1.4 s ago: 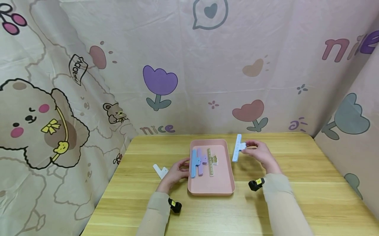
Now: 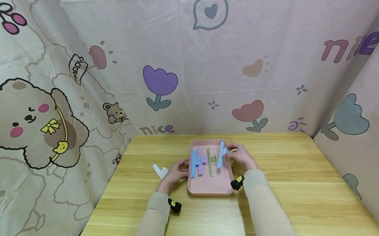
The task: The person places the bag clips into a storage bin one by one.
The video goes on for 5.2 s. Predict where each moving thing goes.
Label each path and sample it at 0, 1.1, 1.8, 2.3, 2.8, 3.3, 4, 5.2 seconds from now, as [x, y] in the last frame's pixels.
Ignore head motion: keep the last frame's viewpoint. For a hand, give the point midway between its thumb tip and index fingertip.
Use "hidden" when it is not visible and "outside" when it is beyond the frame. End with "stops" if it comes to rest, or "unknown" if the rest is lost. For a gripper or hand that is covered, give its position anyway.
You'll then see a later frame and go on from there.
left hand: [186, 167] [187, 167] [187, 167] [187, 167] [186, 168] [186, 167] [181, 162] [161, 169]
right hand: [223, 153] [220, 155] [229, 154] [229, 160] [228, 163] stops

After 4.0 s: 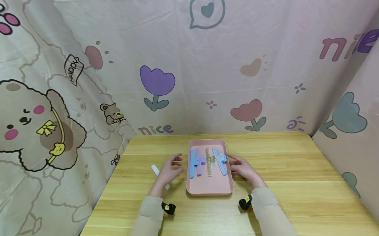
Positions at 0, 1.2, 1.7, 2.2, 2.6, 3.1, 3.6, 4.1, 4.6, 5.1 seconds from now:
white bag clip: [160, 176] [160, 176] [162, 177] [162, 177] [162, 177] [165, 173] [173, 167] [190, 159] [204, 156] [209, 159]
left hand: [179, 162] [159, 169] [160, 171] [160, 172] [160, 173] [162, 168] [169, 161] [188, 155] [203, 152] [208, 153]

